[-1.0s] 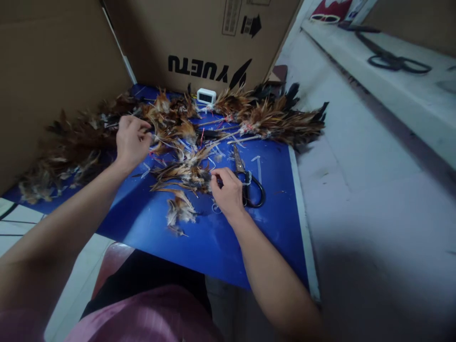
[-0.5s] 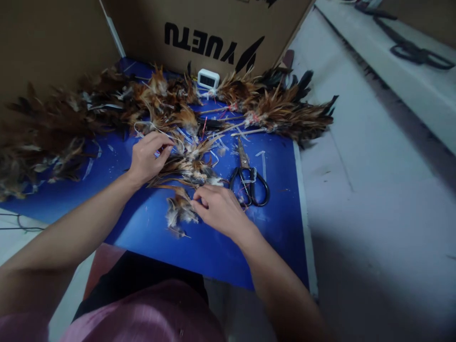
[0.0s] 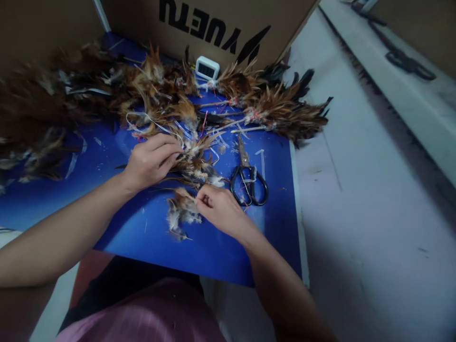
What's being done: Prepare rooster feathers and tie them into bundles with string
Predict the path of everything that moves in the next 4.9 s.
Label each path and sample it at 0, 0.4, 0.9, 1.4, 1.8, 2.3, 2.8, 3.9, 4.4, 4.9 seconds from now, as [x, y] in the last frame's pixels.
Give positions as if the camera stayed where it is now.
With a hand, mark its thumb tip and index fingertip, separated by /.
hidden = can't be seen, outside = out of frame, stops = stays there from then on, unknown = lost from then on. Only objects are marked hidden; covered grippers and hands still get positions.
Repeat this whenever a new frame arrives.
curved brown rooster feather: [182, 193] [180, 183] [197, 170] [196, 169] [203, 167] [228, 170] [223, 184] [222, 192] [218, 188] [200, 154]
long golden rooster feather: hidden hidden hidden hidden hidden hidden hidden [172, 163] [175, 158] [167, 132]
left hand: [176, 154]/[182, 153] [173, 152]/[179, 150] [194, 181]/[197, 180] [197, 182]/[195, 182] [197, 175]/[193, 177] [199, 178]/[193, 173] [200, 181]/[194, 179] [199, 195]/[195, 196] [199, 195]/[194, 198] [191, 177]/[185, 177]
right hand: [199, 202]/[200, 206] [195, 197]/[198, 190] [199, 188]/[204, 186] [196, 189]/[199, 189] [198, 185]/[202, 186] [208, 179]/[213, 180] [207, 180]/[206, 178] [199, 190]/[197, 189] [197, 190]/[199, 190] [203, 189]/[200, 186]

